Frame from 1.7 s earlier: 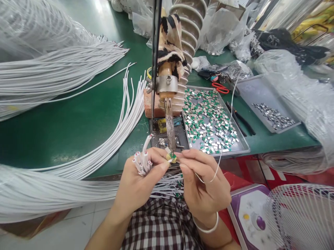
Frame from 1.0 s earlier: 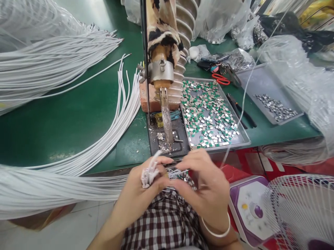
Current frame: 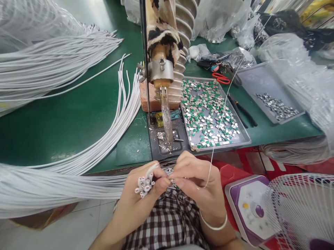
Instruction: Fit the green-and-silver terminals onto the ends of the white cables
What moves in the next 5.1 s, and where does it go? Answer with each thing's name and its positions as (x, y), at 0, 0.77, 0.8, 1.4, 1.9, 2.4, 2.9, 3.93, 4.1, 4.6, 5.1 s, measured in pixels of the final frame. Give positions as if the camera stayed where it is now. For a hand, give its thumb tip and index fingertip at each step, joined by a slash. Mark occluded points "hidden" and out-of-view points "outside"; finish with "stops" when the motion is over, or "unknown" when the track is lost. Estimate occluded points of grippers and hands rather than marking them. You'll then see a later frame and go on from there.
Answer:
bunch of white cables: (146, 184) (145, 172) (143, 171) (146, 160) (145, 162) (143, 160) (142, 156) (159, 164) (150, 160) (143, 146) (138, 149)
thin solder wire: (210, 168) (246, 117) (245, 115) (221, 161) (217, 159) (226, 169) (218, 162) (214, 154) (219, 167) (212, 157) (208, 155)
green-and-silver terminal: hidden hidden hidden (179, 151) (176, 152) (175, 155) (174, 153) (180, 155) (175, 154) (172, 148) (168, 147)
left hand: (168, 174)/(166, 190) (167, 169)/(169, 171) (166, 167)/(167, 169) (167, 156)/(173, 164) (167, 157)/(174, 166) (164, 156)/(169, 167) (164, 153)/(168, 164) (171, 159)/(171, 171) (169, 159)/(168, 171) (169, 152)/(161, 162) (168, 156)/(160, 163)
right hand: (172, 177)/(168, 183) (200, 126)/(196, 131) (201, 127)/(196, 131) (180, 155)/(179, 154) (178, 157)/(177, 156) (192, 158)/(192, 144) (188, 154)/(179, 150) (183, 153)/(178, 163) (184, 160)/(179, 155) (178, 154)/(180, 152) (177, 156)/(175, 154)

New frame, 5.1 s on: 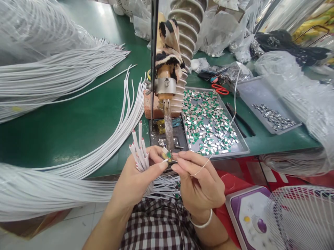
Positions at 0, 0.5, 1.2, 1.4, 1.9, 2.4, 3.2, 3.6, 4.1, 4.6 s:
bunch of white cables: (140, 154) (147, 167) (146, 188) (146, 185) (146, 179) (146, 170) (146, 168) (145, 166) (138, 167) (145, 166)
thin solder wire: (207, 162) (217, 165) (220, 179) (214, 169) (244, 119) (236, 138) (226, 168) (211, 159) (208, 161) (223, 164)
green-and-silver terminal: (168, 153) (175, 163) hidden hidden hidden hidden hidden hidden hidden hidden
green-and-silver terminal: hidden hidden hidden hidden hidden (191, 155) (177, 160) stops
left hand: (168, 162)/(160, 169) (165, 167)/(168, 177) (169, 181)/(172, 189) (170, 179)/(174, 183) (167, 176)/(174, 177) (167, 164)/(169, 172) (165, 161)/(167, 173) (164, 160)/(166, 169) stops
right hand: (177, 163)/(175, 161) (182, 161)/(180, 162) (176, 181)/(172, 184) (179, 181)/(172, 185) (199, 131)/(196, 131) (190, 151)/(192, 155) (192, 162)/(190, 148) (179, 163)/(180, 159) (179, 167)/(177, 161) (190, 161)/(184, 151)

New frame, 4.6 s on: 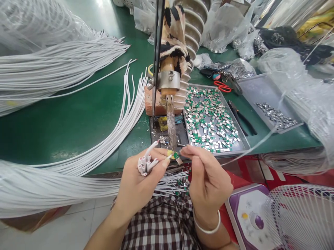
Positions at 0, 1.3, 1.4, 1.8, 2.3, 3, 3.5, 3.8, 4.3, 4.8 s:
bunch of white cables: (146, 164) (148, 167) (155, 169) (146, 161) (141, 158) (143, 158) (139, 160) (141, 157) (141, 161) (147, 162)
thin solder wire: (227, 163) (222, 122) (232, 124) (223, 133) (212, 157) (219, 147) (216, 153) (212, 154) (221, 157) (233, 178)
green-and-silver terminal: (177, 157) (177, 158) (178, 156) (172, 152) (172, 151) (172, 151) (169, 150) (170, 150) (170, 151) (175, 166)
left hand: (165, 159)/(168, 168) (167, 162)/(172, 169) (171, 164)/(173, 172) (167, 158)/(166, 168) (167, 156)/(166, 165) (168, 157)/(167, 166) (166, 158)/(166, 168) (167, 157)/(166, 167) (166, 159)/(166, 168) (162, 162)/(165, 175)
right hand: (192, 159)/(187, 149) (186, 156)/(180, 165) (182, 155)/(177, 160) (186, 161)/(182, 156) (184, 164)/(177, 162) (187, 163)/(179, 162) (189, 162)/(179, 161) (186, 164)/(176, 163) (193, 167)/(185, 165) (199, 177)/(197, 174)

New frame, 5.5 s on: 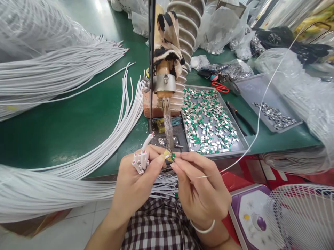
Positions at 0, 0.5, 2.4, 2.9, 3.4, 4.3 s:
bunch of white cables: (140, 161) (147, 169) hidden hidden (153, 181) (155, 205)
thin solder wire: (219, 173) (220, 165) hidden hidden hidden (204, 195)
green-and-silver terminal: (172, 158) (176, 164) hidden hidden hidden hidden
left hand: (161, 156)/(162, 172) (165, 163)/(168, 178) unknown

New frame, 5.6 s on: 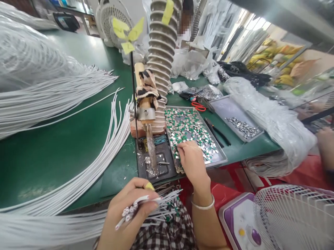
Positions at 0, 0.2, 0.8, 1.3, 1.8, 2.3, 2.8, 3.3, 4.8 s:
bunch of white cables: (129, 212) (123, 211) (131, 194) (131, 190) (127, 185) (128, 191) (136, 185) (128, 176) (135, 210)
thin solder wire: hidden hidden (189, 184) (197, 181) (183, 189) (186, 179) (182, 180) (182, 186) (190, 201)
green-and-silver terminal: hidden hidden (159, 178) (160, 180) (157, 172) (159, 178) (158, 177) (155, 170) hidden
left hand: (155, 197)/(157, 200) (148, 193)/(150, 199) (151, 183)/(155, 194) (147, 180)/(151, 193) (146, 175)/(151, 188) (147, 179)/(152, 188) (153, 182)/(151, 195) (151, 174)/(147, 187) (157, 197)/(161, 204)
right hand: (181, 146)/(174, 150) (184, 149)/(178, 153) (159, 183)/(160, 182) (177, 175)/(171, 169) (159, 181)/(155, 178) (168, 177)/(160, 186) (163, 176)/(155, 180) (166, 177)/(159, 176) (160, 196)/(157, 198)

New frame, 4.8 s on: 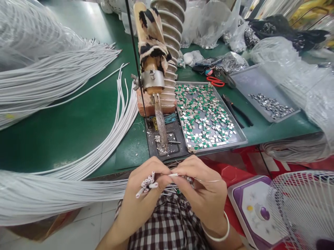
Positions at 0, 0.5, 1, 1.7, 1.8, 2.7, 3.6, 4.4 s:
bunch of white cables: (148, 184) (149, 179) (146, 174) (145, 166) (145, 165) (138, 160) (140, 160) (145, 160)
thin solder wire: (206, 181) (209, 163) (206, 163) (203, 162) (201, 163) (199, 168) (206, 163) (197, 156)
left hand: (169, 174)/(173, 181) (167, 169)/(168, 181) (163, 165)/(169, 170) (160, 158)/(166, 168) (160, 158)/(165, 168) (157, 153)/(161, 165) stops
right hand: (173, 173)/(169, 175) (179, 163)/(175, 174) (193, 136)/(187, 138) (173, 158)/(171, 158) (179, 156)/(172, 154) (175, 158)/(168, 156) (185, 155)/(176, 150) (175, 153)/(170, 155)

